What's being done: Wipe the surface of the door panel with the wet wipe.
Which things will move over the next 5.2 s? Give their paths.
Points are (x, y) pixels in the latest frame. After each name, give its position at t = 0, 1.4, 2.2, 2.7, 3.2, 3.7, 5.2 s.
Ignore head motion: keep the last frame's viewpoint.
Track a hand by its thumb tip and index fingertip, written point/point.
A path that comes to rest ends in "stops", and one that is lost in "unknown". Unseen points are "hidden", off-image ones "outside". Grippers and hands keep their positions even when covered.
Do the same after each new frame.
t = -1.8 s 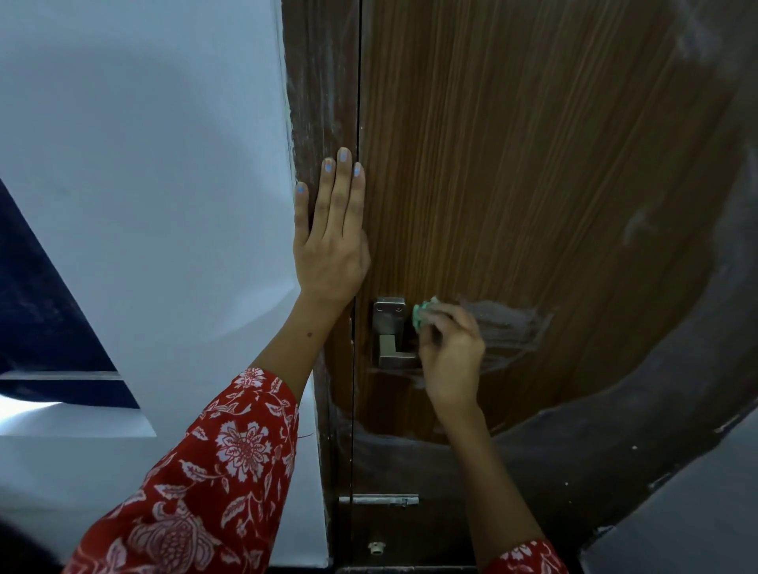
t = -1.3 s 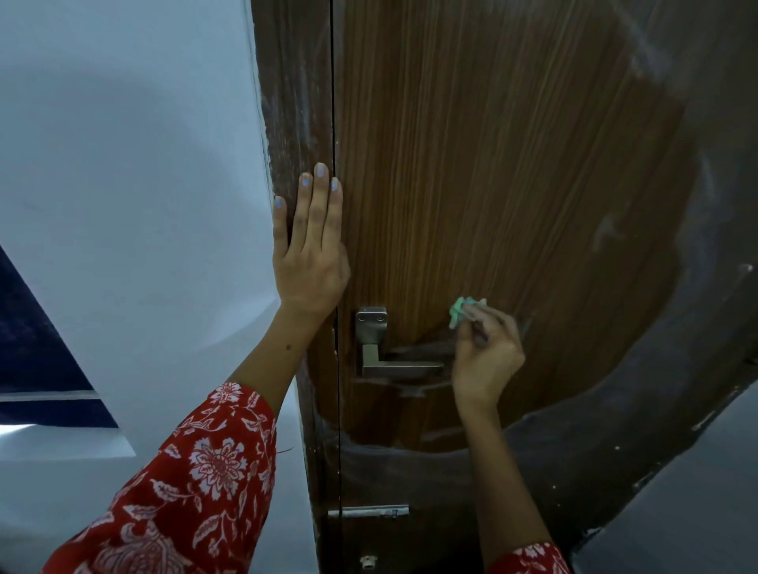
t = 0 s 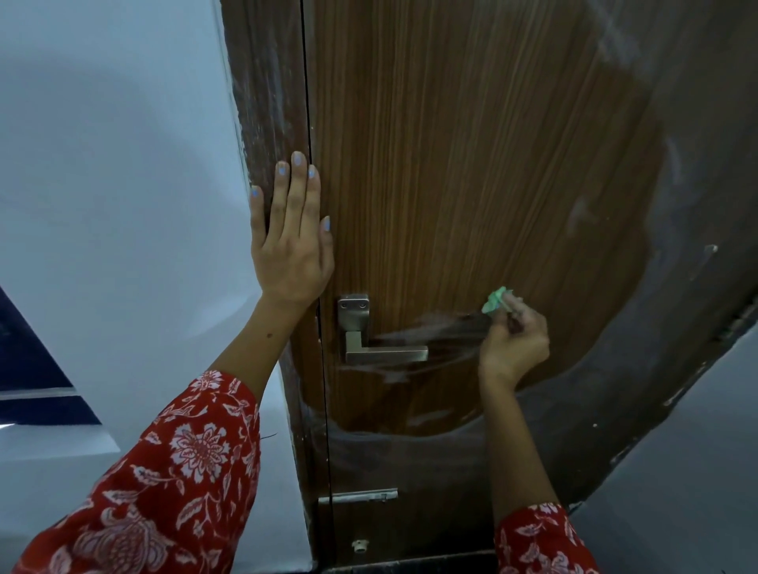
crumpled green wet wipe: (497, 301) (505, 328) (476, 344) (497, 323) (454, 315) (457, 314) (459, 324)
right hand: (501, 308)/(507, 293) (508, 334)/(518, 321) (481, 349)/(486, 338) (501, 327)/(509, 314) (461, 319)/(465, 308) (464, 318)/(467, 308) (461, 330)/(465, 318)

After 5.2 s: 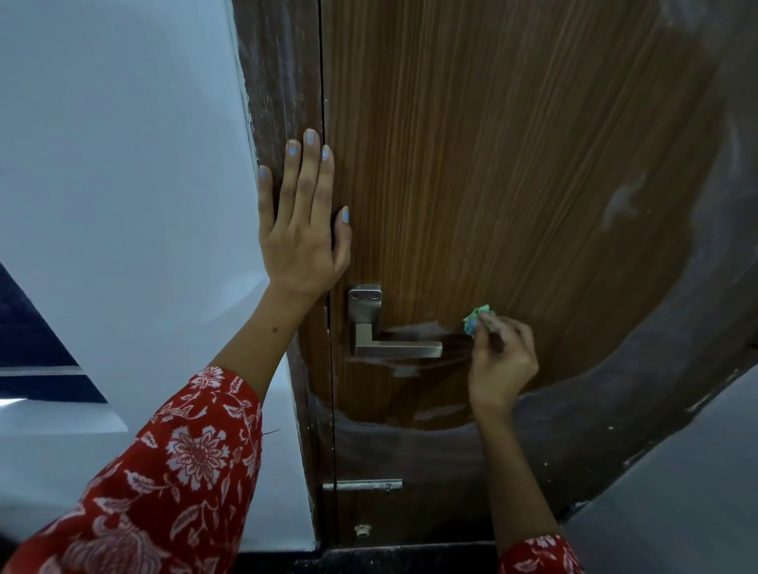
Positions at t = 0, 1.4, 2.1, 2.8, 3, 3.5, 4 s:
crumpled green wet wipe: (476, 320) (487, 354) (464, 344) (446, 328) (438, 332) (425, 327) (395, 335)
right hand: (478, 326)/(483, 313) (492, 361)/(498, 350) (461, 354)/(476, 336) (417, 374)/(435, 338) (412, 387)/(429, 345) (388, 392)/(408, 348) (372, 411)/(383, 361)

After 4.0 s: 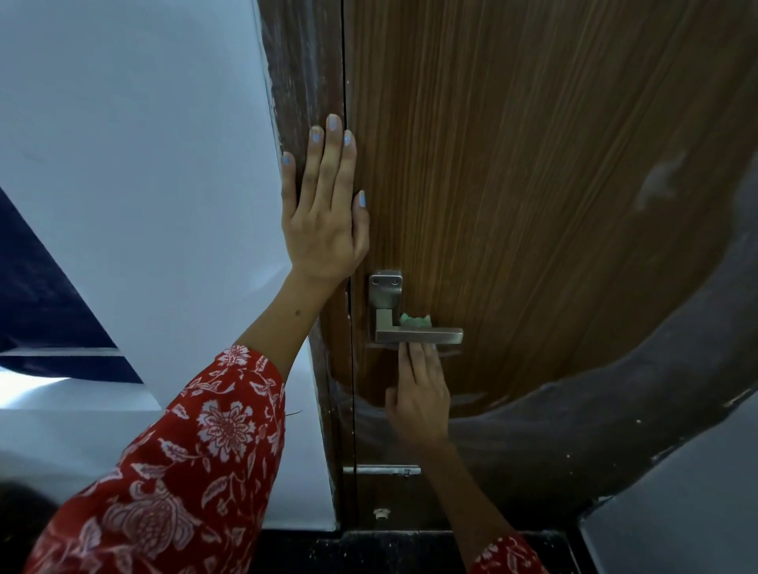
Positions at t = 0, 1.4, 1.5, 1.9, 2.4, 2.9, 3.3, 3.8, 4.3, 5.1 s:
crumpled green wet wipe: (415, 322) (442, 370) (423, 366) (440, 353) (437, 348) (442, 361) (412, 350) (400, 349) (393, 348) (345, 300)
left hand: (352, 183)/(339, 130) (347, 207)/(342, 156) (348, 208)/(341, 156) (349, 208)/(343, 157) (347, 207)/(341, 157) (348, 208)/(341, 157) (349, 209)/(342, 158) (348, 210)/(343, 158) (330, 209)/(332, 158) (304, 192)/(282, 135)
right hand: (392, 396)/(403, 347) (408, 393)/(451, 361) (389, 396)/(431, 356) (390, 389)/(432, 349) (397, 393)/(424, 348) (388, 401)/(433, 360) (370, 402)/(401, 351) (369, 406)/(391, 353) (342, 406)/(378, 355) (307, 362)/(326, 306)

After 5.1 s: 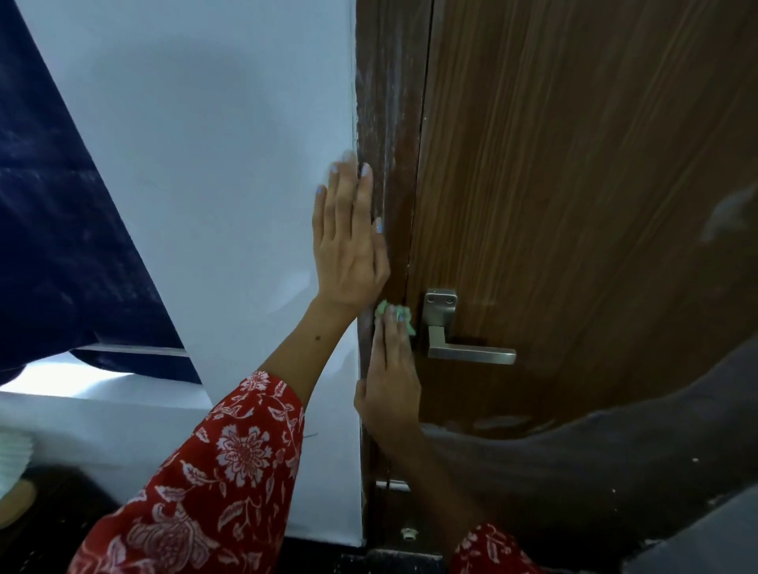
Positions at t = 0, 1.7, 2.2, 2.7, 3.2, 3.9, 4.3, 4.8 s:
crumpled green wet wipe: (397, 316) hidden hidden (534, 345) (452, 368) (394, 322) (388, 412) (457, 432)

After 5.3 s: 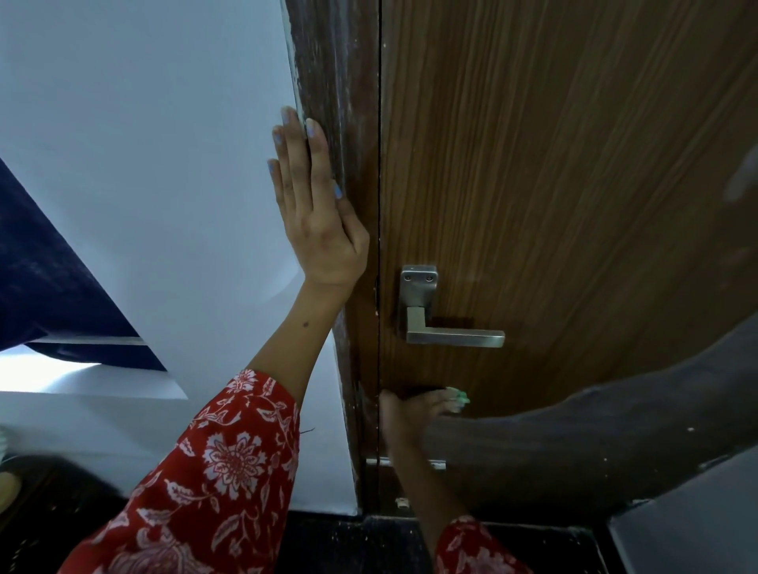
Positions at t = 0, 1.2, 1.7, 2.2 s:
crumpled green wet wipe: (456, 399) outside outside outside
right hand: (375, 390)/(411, 373) (689, 170)/outside unknown

